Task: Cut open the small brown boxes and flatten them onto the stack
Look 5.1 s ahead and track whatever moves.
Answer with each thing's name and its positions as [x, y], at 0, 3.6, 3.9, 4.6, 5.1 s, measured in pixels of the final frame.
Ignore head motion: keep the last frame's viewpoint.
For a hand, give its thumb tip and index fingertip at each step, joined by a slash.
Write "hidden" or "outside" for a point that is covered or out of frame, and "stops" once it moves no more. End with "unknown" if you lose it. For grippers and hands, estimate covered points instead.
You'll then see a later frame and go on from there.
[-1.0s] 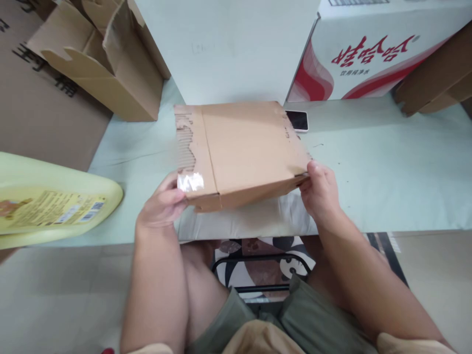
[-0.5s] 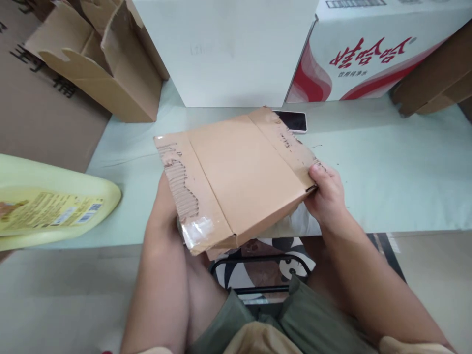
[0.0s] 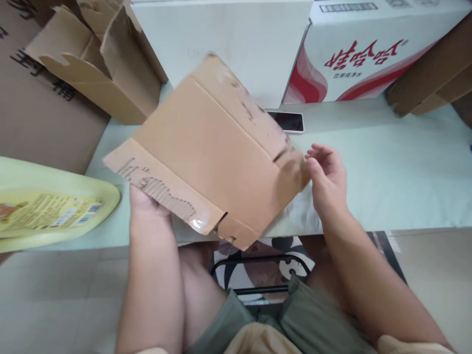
small brown cardboard box with torn flaps: [210, 157] [465, 58] [425, 89] stops
small brown cardboard box: [96, 69] [96, 69] [96, 69] [96, 69] [137, 144]
left hand: [158, 151]/[157, 151] [155, 140]/[174, 141] [102, 157]/[127, 156] [52, 172]/[83, 184] [29, 191]/[34, 181]
right hand: [305, 157]/[307, 151] [418, 115]/[455, 86] outside [93, 148]/[37, 116] [194, 160]/[205, 146]

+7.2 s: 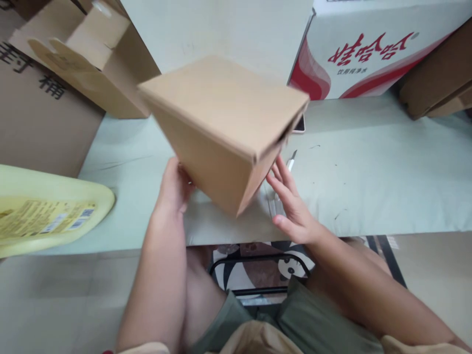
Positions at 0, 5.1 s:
small brown cardboard box: [225, 128] [235, 163]
left hand: [187, 151]/[204, 162] [153, 153]/[166, 149]
right hand: [269, 222]/[261, 177] [274, 193]/[272, 161]

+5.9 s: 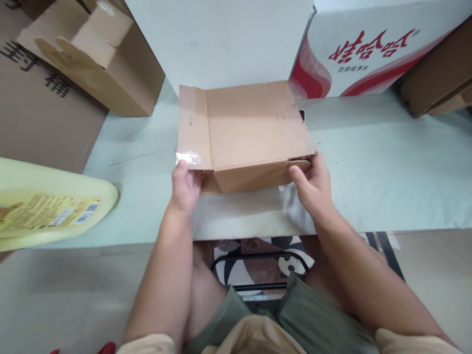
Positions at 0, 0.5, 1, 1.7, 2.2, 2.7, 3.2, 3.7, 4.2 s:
small brown cardboard box: [243, 138] [250, 161] [221, 159] [212, 135] outside outside outside outside outside
right hand: [290, 164]/[290, 154] [307, 154]/[298, 159] [309, 153]/[298, 159] [294, 186]/[288, 187] outside outside [465, 127]/outside unknown

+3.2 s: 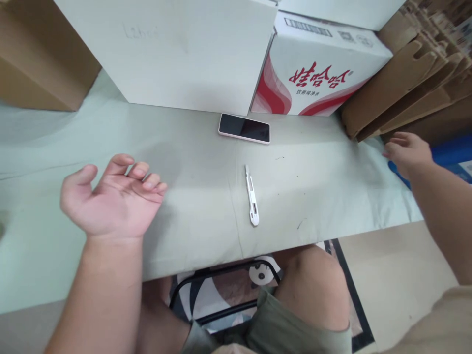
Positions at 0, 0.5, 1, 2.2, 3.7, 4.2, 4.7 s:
small brown cardboard box: [428, 108] [422, 105] [410, 97] hidden hidden hidden hidden
small brown cardboard box with shiny tape: [41, 57] [41, 57] [41, 57] hidden [192, 182] [200, 183] [205, 133]
left hand: [89, 159]/[121, 163] [104, 146]/[137, 159] [79, 155]/[120, 163] outside [123, 168]/[90, 135] [114, 159]/[122, 146] [141, 154]/[163, 179]

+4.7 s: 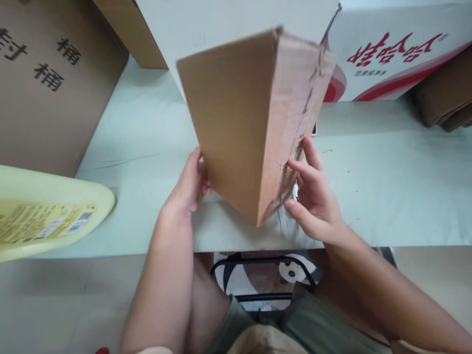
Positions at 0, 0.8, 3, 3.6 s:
small brown cardboard box with shiny tape: [254, 123] [239, 183] stops
right hand: [284, 206]/[280, 168] [283, 217]/[267, 205] unknown

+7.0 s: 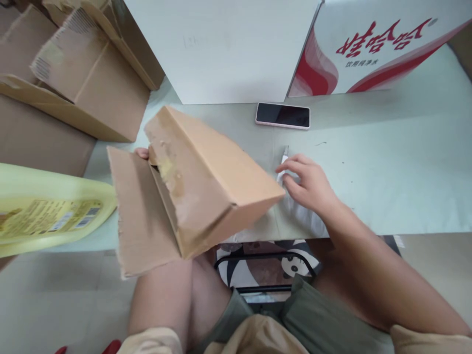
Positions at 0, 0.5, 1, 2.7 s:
small brown cardboard box with shiny tape: hidden [249, 160] [249, 140] [222, 151]
white utility knife: [283, 169] [281, 178] [279, 189] hidden
right hand: [284, 176]/[273, 175] [297, 179]/[292, 143] [267, 181]/[286, 167] [309, 150]/[302, 154]

